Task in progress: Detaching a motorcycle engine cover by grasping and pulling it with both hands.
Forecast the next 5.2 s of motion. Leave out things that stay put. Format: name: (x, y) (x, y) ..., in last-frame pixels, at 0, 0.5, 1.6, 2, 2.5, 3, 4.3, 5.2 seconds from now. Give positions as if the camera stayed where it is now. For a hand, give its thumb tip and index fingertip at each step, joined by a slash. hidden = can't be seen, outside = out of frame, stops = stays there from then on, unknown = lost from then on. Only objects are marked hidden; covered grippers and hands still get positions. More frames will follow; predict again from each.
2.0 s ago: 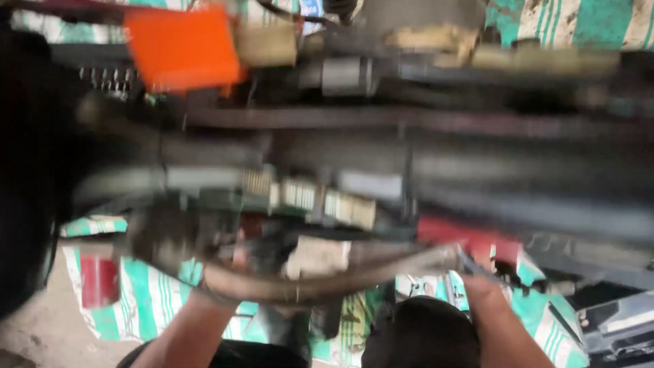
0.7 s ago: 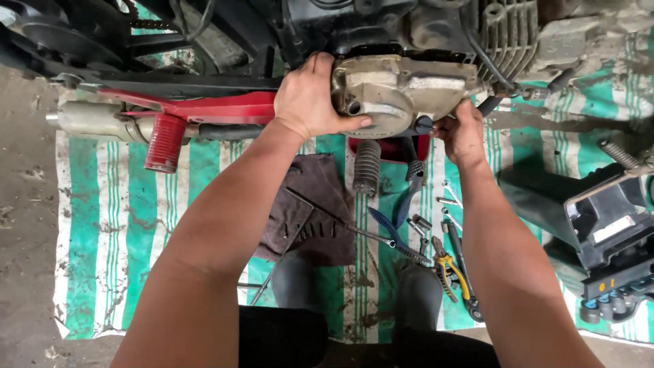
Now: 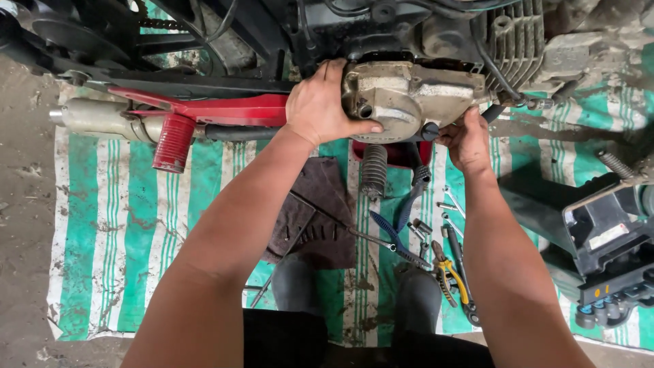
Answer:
right hand: (473, 107)/(451, 106) (474, 110)/(457, 114) (474, 105)/(464, 105) (482, 101)/(470, 104) (486, 99)/(469, 107) (489, 93)/(470, 103) (485, 98)/(470, 94) (485, 104)/(471, 97)

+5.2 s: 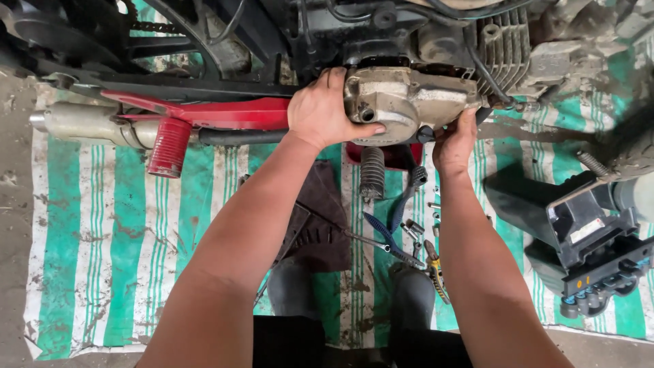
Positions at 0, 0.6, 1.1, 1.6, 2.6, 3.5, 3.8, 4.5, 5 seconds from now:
left hand: (383, 128)/(337, 71) (382, 122)/(336, 70) (378, 121)/(337, 67) (377, 126)/(336, 64) (263, 61)/(277, 55) (338, 84)/(336, 55) (382, 118)/(347, 53) (384, 126)/(335, 61) (359, 102)/(333, 61)
right hand: (473, 106)/(459, 100) (471, 103)/(459, 95) (471, 104)/(458, 94) (470, 104)/(458, 98) (474, 101)/(463, 91) (478, 104)/(469, 90) (473, 104)/(465, 90) (469, 103)/(460, 93) (470, 105)/(460, 94)

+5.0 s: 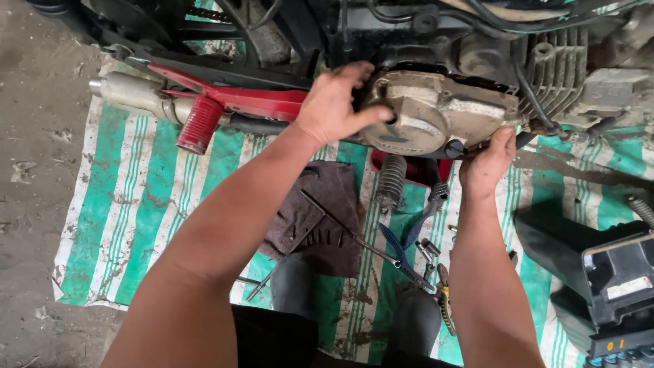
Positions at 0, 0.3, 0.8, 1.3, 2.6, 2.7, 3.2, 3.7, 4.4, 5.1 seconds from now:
left hand: (389, 105)/(371, 62) (341, 70)/(344, 51) (372, 101)/(368, 61) (413, 135)/(385, 60) (412, 132)/(376, 70) (415, 131)/(376, 70) (415, 131)/(376, 70) (416, 130)/(379, 69) (421, 128)/(377, 69) (420, 124)/(375, 68)

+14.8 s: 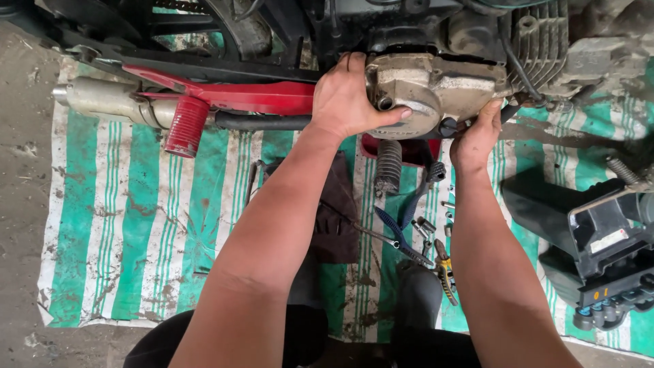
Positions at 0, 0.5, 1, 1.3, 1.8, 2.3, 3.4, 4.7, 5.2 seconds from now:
left hand: (409, 111)/(359, 57) (408, 119)/(360, 55) (412, 116)/(358, 57) (412, 113)/(358, 62) (411, 110)/(357, 58) (406, 108)/(356, 54) (399, 116)/(358, 57) (397, 101)/(356, 52) (395, 102)/(355, 51)

